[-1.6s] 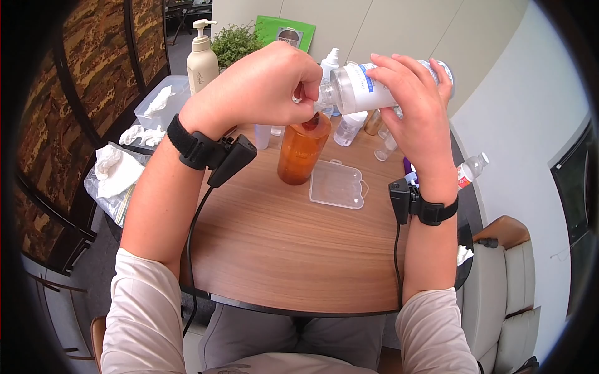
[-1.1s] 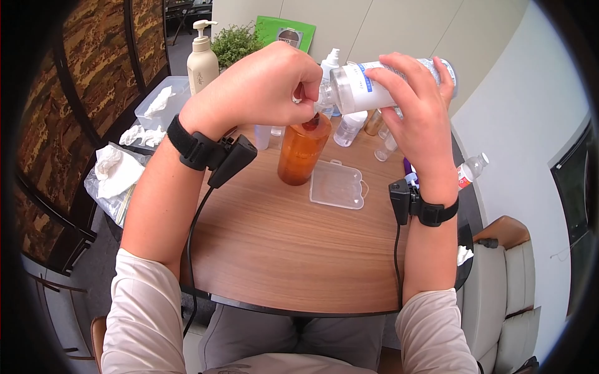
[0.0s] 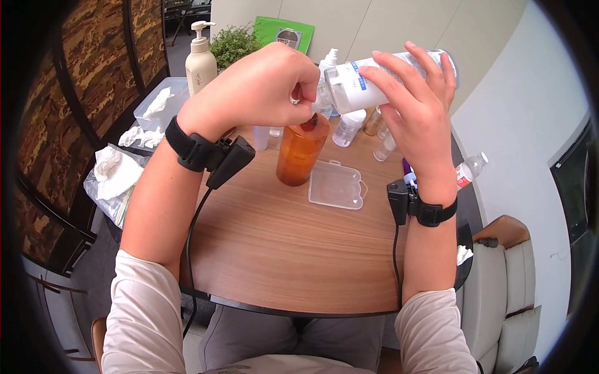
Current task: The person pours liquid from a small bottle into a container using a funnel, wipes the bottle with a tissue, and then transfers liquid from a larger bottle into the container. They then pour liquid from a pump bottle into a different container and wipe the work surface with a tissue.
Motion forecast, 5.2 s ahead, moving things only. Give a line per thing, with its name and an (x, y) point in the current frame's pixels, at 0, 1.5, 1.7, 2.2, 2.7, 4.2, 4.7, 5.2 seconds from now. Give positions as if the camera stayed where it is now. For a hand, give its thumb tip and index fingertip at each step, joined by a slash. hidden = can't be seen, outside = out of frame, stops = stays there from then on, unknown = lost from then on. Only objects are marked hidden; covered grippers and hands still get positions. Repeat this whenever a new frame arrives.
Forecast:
left hand: (304, 106)/(299, 98) (301, 108)/(296, 101) (301, 107)/(297, 100) (302, 107)/(296, 100) (302, 109)/(296, 101) (296, 113)/(297, 105) stops

